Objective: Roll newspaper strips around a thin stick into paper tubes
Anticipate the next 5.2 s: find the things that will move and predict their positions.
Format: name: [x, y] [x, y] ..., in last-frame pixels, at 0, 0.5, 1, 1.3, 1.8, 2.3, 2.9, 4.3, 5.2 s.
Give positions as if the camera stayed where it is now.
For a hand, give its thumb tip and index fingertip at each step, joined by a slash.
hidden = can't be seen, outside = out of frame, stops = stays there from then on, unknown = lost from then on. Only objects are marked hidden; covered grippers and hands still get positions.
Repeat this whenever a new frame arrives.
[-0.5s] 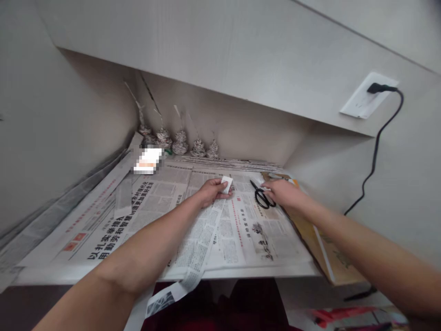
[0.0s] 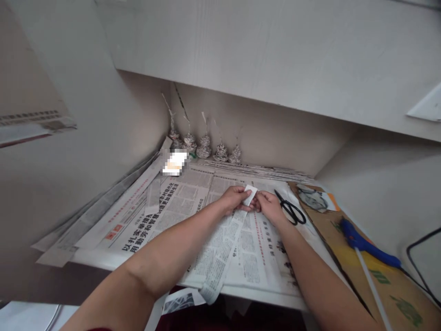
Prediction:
left hand: [253, 192]/[255, 196] [254, 192]/[254, 197] [255, 192]/[254, 197] [254, 192]/[254, 197] [256, 193]/[254, 196] [257, 193]/[253, 198] [257, 193]/[253, 199] [262, 200]/[255, 196] [259, 192]/[254, 193]
right hand: [255, 192]/[255, 200] [255, 193]/[252, 199] [253, 195]/[247, 190] [255, 192]/[249, 193] [255, 194]/[249, 194] [257, 195]/[250, 194] [255, 195]/[249, 194] [257, 191]/[256, 195] [262, 188]/[262, 194]

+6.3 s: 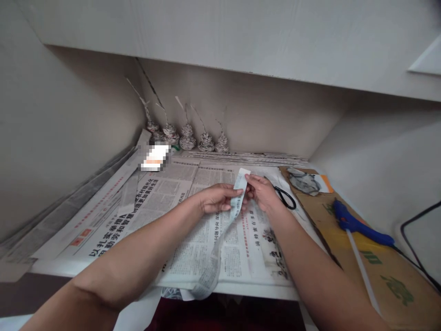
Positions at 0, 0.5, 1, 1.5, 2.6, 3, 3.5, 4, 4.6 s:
long newspaper strip: [214, 256] [220, 250] [197, 258] [207, 251] [201, 251] [201, 249] stops
left hand: [245, 193]/[247, 195] [231, 273]/[239, 273] unknown
right hand: [246, 175]/[245, 181] [251, 174]/[252, 179] [241, 180]/[244, 184] [240, 180]/[244, 184] [238, 181]/[233, 179] [236, 182]/[230, 181] stops

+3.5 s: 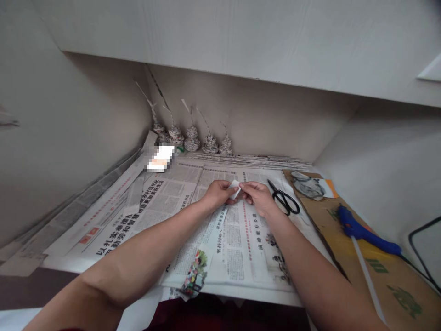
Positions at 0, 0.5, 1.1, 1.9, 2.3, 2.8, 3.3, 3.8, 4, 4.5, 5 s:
right hand: [241, 184]/[239, 187] [242, 185]/[237, 183] [240, 186]/[236, 187] [241, 184]/[238, 187] [240, 184]/[240, 187] [241, 185]/[237, 188] [240, 186]/[238, 188] [240, 184]/[239, 187] [240, 184]/[240, 188] [248, 178]/[245, 183] [295, 180]/[297, 176]

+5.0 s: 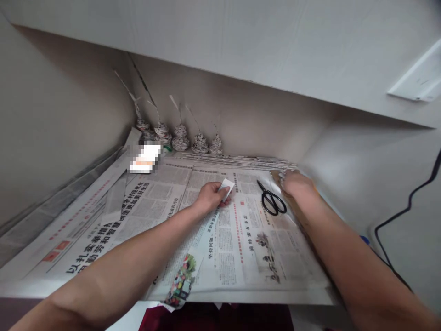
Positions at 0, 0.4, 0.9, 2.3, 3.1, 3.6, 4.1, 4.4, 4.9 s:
right hand: [282, 181]/[283, 176] [287, 179]/[286, 181] [265, 174]/[271, 172] [234, 188]/[232, 191] [234, 188]/[232, 192] [234, 187]/[233, 191] [232, 187]/[233, 189] [232, 185]/[235, 191] [235, 184]/[235, 193]

